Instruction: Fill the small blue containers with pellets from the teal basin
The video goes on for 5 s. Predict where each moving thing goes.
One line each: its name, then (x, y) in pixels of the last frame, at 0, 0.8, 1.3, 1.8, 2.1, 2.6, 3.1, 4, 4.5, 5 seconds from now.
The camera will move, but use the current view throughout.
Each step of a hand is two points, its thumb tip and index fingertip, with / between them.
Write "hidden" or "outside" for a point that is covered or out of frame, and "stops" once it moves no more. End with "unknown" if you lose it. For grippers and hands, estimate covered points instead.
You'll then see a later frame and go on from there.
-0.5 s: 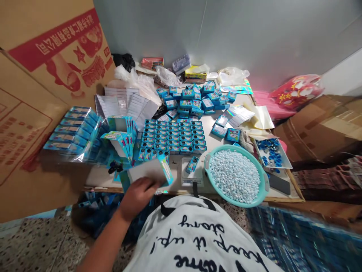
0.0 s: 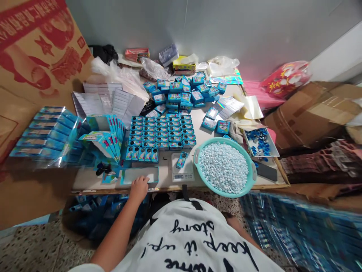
small blue container: (182, 160) (190, 154) (222, 153) (220, 151) (221, 150) (214, 153) (188, 155) (188, 158) stops
left hand: (147, 185)/(151, 181) (190, 159)/(191, 148) (221, 158)/(232, 154) (219, 155)/(230, 152) (219, 154)/(230, 151) (210, 154)/(221, 150) (192, 160)/(188, 151) (170, 168)/(163, 163) (168, 165)/(161, 160) (197, 165)/(197, 162)

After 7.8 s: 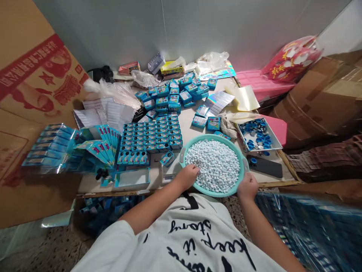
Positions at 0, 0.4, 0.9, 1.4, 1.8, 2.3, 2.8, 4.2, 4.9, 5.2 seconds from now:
small blue container: (167, 159) (167, 159) (167, 159) (167, 159) (167, 159) (167, 159) (170, 159) (168, 158) (174, 155) (169, 158)
left hand: (197, 173)/(199, 174) (197, 175)/(200, 175) (198, 172)/(201, 171) (173, 152)/(173, 150) (171, 152)/(170, 151) (169, 153)/(169, 152) (172, 153)/(172, 151) (172, 164)/(170, 156) (174, 159)/(174, 150) (171, 161)/(167, 155)

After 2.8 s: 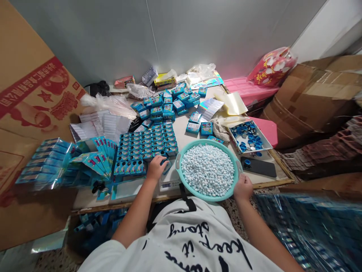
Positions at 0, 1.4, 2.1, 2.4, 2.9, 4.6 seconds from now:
small blue container: (166, 166) (165, 165) (169, 162) (166, 165) (164, 165) (108, 187)
left hand: (167, 161)/(167, 159) (168, 171)/(166, 164) (170, 166)/(170, 157) (167, 168)/(163, 162) (159, 164)/(152, 154) (114, 187)/(109, 186)
right hand: (242, 174)/(238, 178) (242, 174)/(237, 177) (242, 173)/(237, 177) (241, 173)/(238, 177) (242, 173)/(238, 177) (160, 188)/(162, 191)

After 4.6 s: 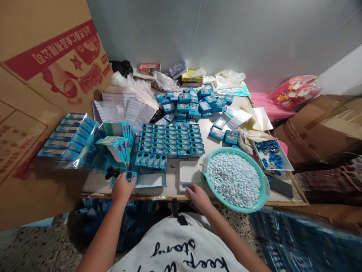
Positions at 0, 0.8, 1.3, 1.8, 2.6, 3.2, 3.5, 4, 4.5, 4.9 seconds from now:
small blue container: (163, 161) (163, 161) (177, 165) (192, 169) (193, 168) (193, 168) (193, 168) (202, 160) (231, 163) (230, 167)
left hand: (136, 177)/(129, 175) (134, 180)/(127, 172) (135, 180)/(128, 171) (135, 179)/(128, 171) (138, 179)/(129, 170) (167, 191)/(170, 182) (193, 182)/(185, 161) (204, 165)/(205, 156) (231, 169)/(235, 158) (232, 173)/(235, 162)
right hand: (186, 188)/(187, 191) (156, 186)/(159, 186) unknown

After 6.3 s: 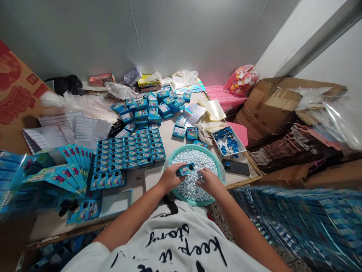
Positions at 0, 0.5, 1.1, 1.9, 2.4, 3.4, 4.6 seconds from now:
small blue container: (186, 169) (187, 170) (188, 170) (187, 171) (187, 171) (186, 176) (153, 174)
left hand: (186, 176)/(188, 164) (187, 176)/(189, 164) (187, 176)/(189, 164) (186, 179)/(187, 167) (187, 178)/(188, 166) (184, 180)/(188, 168) (153, 178)/(152, 170)
right hand: (198, 182)/(197, 173) (202, 168)/(198, 165) (198, 170)/(193, 165) (197, 180)/(197, 172) (196, 178)/(195, 176) (189, 173)/(187, 170) (193, 185)/(192, 180)

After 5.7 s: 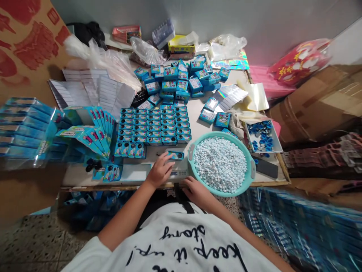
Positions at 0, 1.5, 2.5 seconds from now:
left hand: (170, 167)/(174, 164) (157, 189)/(163, 189) (143, 183)/(141, 172)
right hand: (185, 189)/(180, 184) (187, 192)/(183, 185) (209, 169)/(209, 163)

